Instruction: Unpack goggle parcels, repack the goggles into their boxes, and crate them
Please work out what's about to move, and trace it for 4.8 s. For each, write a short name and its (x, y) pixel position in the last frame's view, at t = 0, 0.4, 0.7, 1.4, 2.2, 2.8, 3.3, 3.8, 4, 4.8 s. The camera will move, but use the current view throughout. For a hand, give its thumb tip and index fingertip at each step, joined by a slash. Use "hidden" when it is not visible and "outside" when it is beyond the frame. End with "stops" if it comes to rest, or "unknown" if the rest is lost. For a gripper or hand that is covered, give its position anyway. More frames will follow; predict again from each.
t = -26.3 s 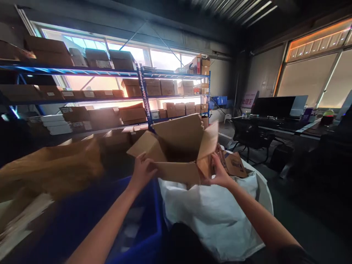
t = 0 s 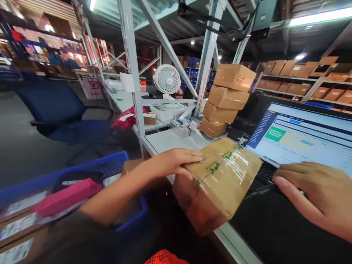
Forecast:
cardboard parcel with green-printed tape: (216, 182) (210, 186) (208, 187) (213, 176) (215, 179) (219, 178) (217, 178) stops
black-handled cutter: hidden (214, 167) (208, 167) (230, 142) (243, 138) (254, 134) (230, 148) (232, 144) (237, 141) (253, 136)
left hand: (192, 180)/(206, 162) (197, 178)/(204, 161) (195, 179)/(202, 160) (192, 169)/(202, 153) (196, 159)/(201, 159) (202, 151)/(197, 155) (196, 153)/(192, 157) (195, 153)/(191, 158) (196, 151)/(191, 157) (195, 144)/(185, 154)

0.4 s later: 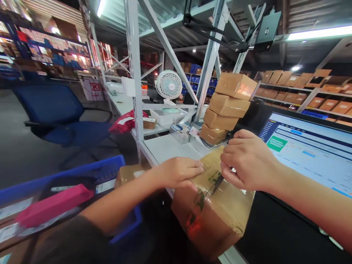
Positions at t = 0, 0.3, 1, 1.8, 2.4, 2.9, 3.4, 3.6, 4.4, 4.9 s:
cardboard parcel with green-printed tape: (213, 202) (211, 203) (216, 190) (217, 192) (221, 191) (219, 191) (219, 189) (219, 186) (220, 189) (215, 176)
black-handled cutter: (218, 182) (212, 182) (233, 152) (246, 147) (258, 143) (233, 158) (235, 154) (239, 150) (256, 146) (282, 172)
left hand: (198, 192)/(206, 173) (197, 194)/(204, 171) (194, 182)/(205, 164) (197, 170)/(203, 170) (204, 161)/(198, 164) (198, 163)/(193, 167) (196, 163)/(192, 168) (197, 161)/(192, 167) (197, 154)/(186, 164) (196, 139)/(190, 140)
right hand: (221, 162)/(233, 170) (213, 162)/(224, 167) (236, 141)/(241, 146) (238, 153)/(238, 156) (252, 147)/(249, 153) (237, 150)/(244, 156) (239, 146)/(247, 152) (245, 143)/(250, 148) (256, 143)/(253, 155) (268, 176)/(268, 182)

